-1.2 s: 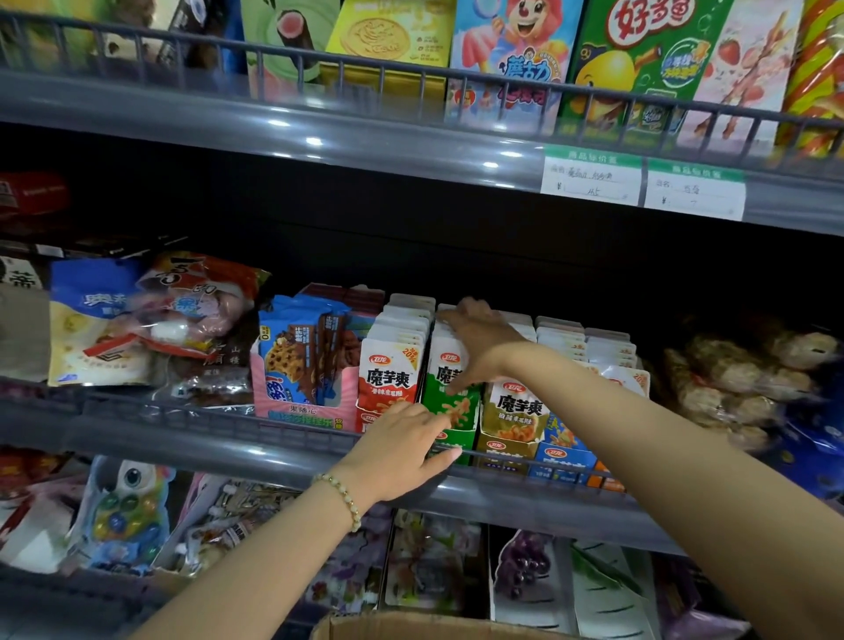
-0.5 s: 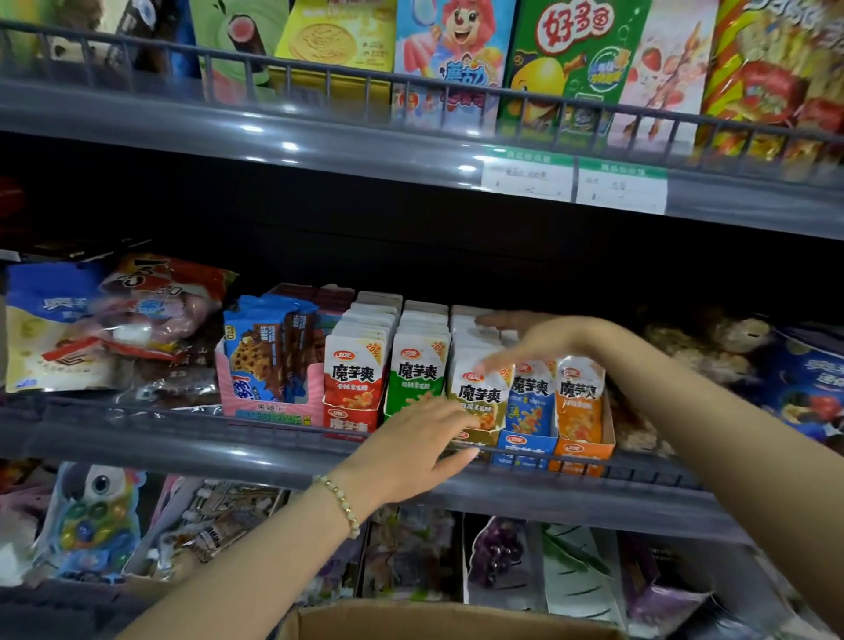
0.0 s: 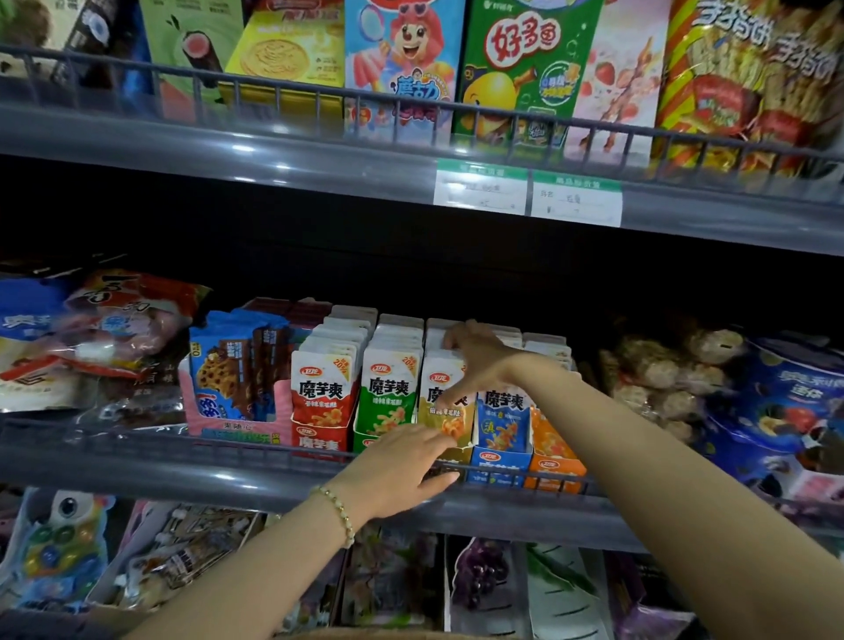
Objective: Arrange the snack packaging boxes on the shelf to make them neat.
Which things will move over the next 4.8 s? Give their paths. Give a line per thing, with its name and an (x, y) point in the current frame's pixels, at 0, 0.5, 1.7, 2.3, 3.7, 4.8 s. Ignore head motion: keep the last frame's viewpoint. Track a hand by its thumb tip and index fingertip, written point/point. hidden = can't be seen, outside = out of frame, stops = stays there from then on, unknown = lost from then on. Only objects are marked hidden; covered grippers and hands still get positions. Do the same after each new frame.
orange konjac snack packets: (554, 429) (554, 429) (554, 429) (554, 429) (562, 399) (566, 403)
left hand: (460, 471)/(462, 433) (461, 472)/(460, 434) (489, 458)/(492, 417) (532, 478)/(511, 443) (593, 468)/(579, 433) (597, 473)/(549, 475)
right hand: (436, 406)/(443, 343) (437, 411)/(443, 339) (496, 346)/(505, 316) (488, 399)/(492, 332) (560, 394)/(558, 331) (553, 401)/(541, 340)

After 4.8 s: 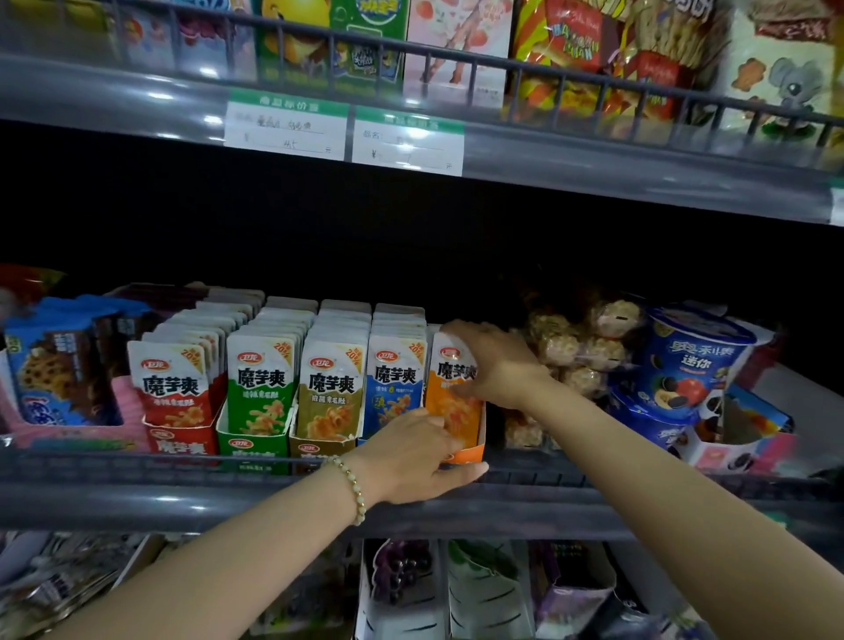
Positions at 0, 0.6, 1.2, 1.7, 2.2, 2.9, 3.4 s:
left hand: (484, 460)/(442, 465) (484, 466)/(452, 454) (485, 464)/(446, 465) (483, 465)/(448, 462) (484, 466)/(454, 457) (483, 467)/(446, 462) (479, 473)/(458, 450)
right hand: (451, 384)/(439, 319) (441, 404)/(445, 334) (452, 369)/(450, 313) (450, 396)/(451, 325) (441, 386)/(441, 287) (445, 368)/(461, 287) (440, 380)/(446, 306)

